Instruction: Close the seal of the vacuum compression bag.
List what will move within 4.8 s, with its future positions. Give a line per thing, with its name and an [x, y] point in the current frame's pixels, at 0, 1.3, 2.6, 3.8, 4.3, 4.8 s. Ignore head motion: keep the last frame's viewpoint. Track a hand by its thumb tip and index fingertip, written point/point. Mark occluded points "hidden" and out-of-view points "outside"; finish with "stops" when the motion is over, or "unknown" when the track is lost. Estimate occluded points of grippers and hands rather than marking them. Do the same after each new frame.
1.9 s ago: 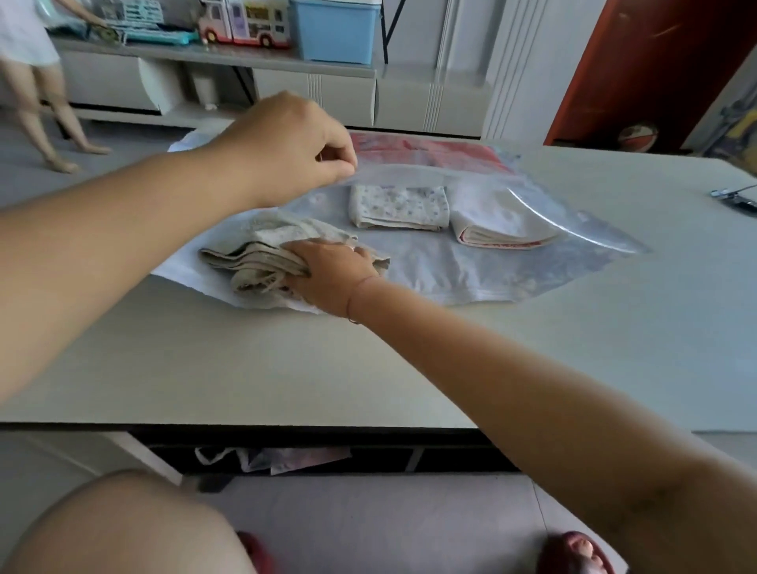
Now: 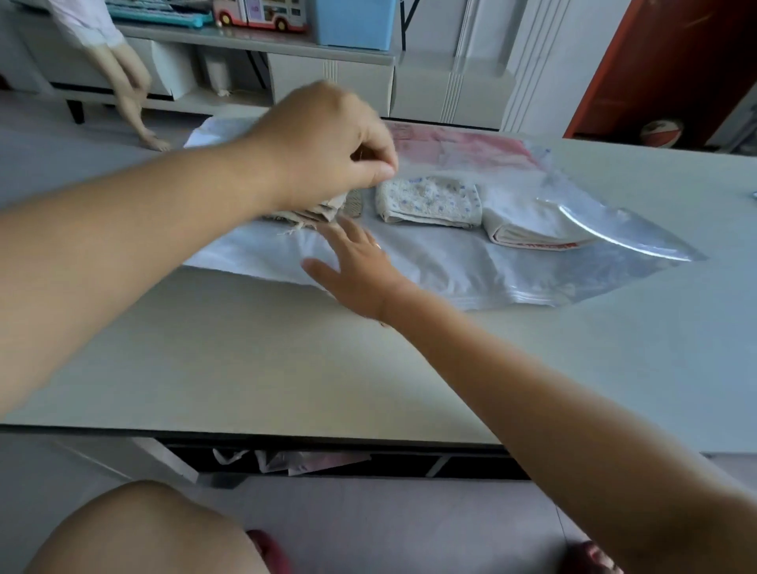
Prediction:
clear vacuum compression bag: hidden [396, 217] [367, 217] [376, 216] [385, 213] [392, 211]
blue sealing clip: hidden [134, 303] [161, 284] [232, 291] [294, 290] [317, 291]

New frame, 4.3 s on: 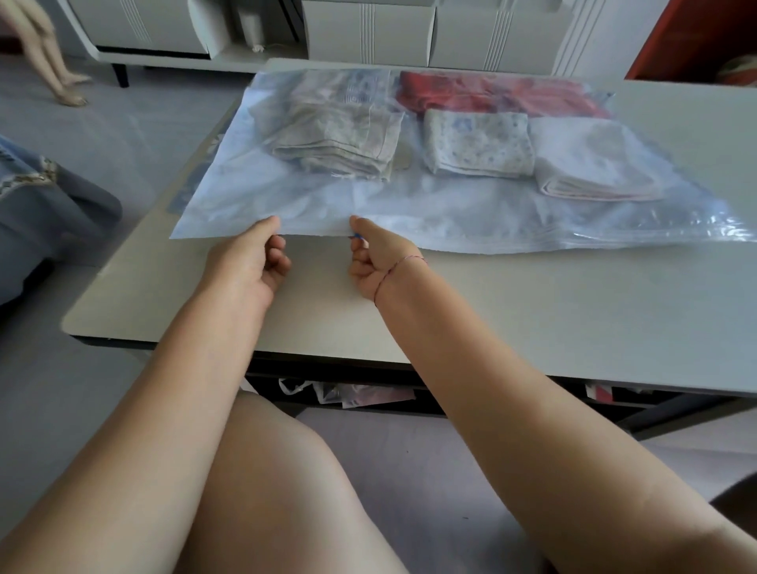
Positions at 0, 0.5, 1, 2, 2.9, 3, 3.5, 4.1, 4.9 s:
clear vacuum compression bag: [444, 160] [451, 158] [453, 161] [466, 158] [470, 160] [469, 159] [477, 160] [478, 157] [487, 159]
blue sealing clip: [356, 236] [377, 237] [422, 236] [497, 238] [574, 239] [589, 238] [616, 238] [680, 237] [730, 238]
left hand: [280, 217]/[275, 227] [337, 220]/[332, 228] [395, 215]/[391, 230] [480, 224]/[482, 228] [543, 225]/[543, 231] [542, 223]/[543, 228] [611, 224]/[612, 236] [616, 226]/[617, 234] [664, 231]/[664, 231]
right hand: [348, 224]/[357, 233] [369, 223]/[379, 235] [414, 222]/[423, 235] [490, 224]/[501, 235] [562, 222]/[576, 233] [580, 222]/[595, 233] [610, 221]/[620, 235] [670, 222]/[684, 232] [720, 224]/[735, 231]

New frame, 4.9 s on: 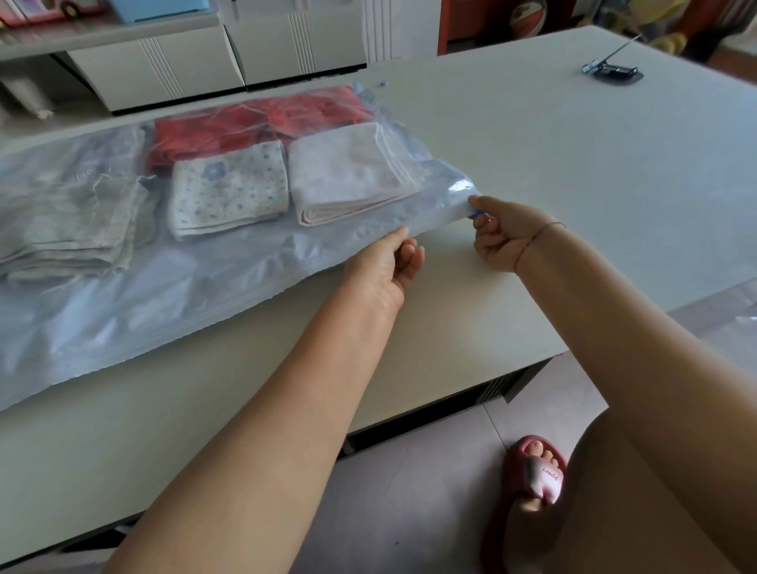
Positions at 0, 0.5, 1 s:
blue sealing clip: [477, 213] [480, 212] [491, 204]
left hand: [412, 231]/[407, 234] [460, 209]/[455, 211] [458, 205]/[459, 215]
right hand: [467, 202]/[475, 207] [470, 200]/[479, 209] [487, 189]/[486, 208]

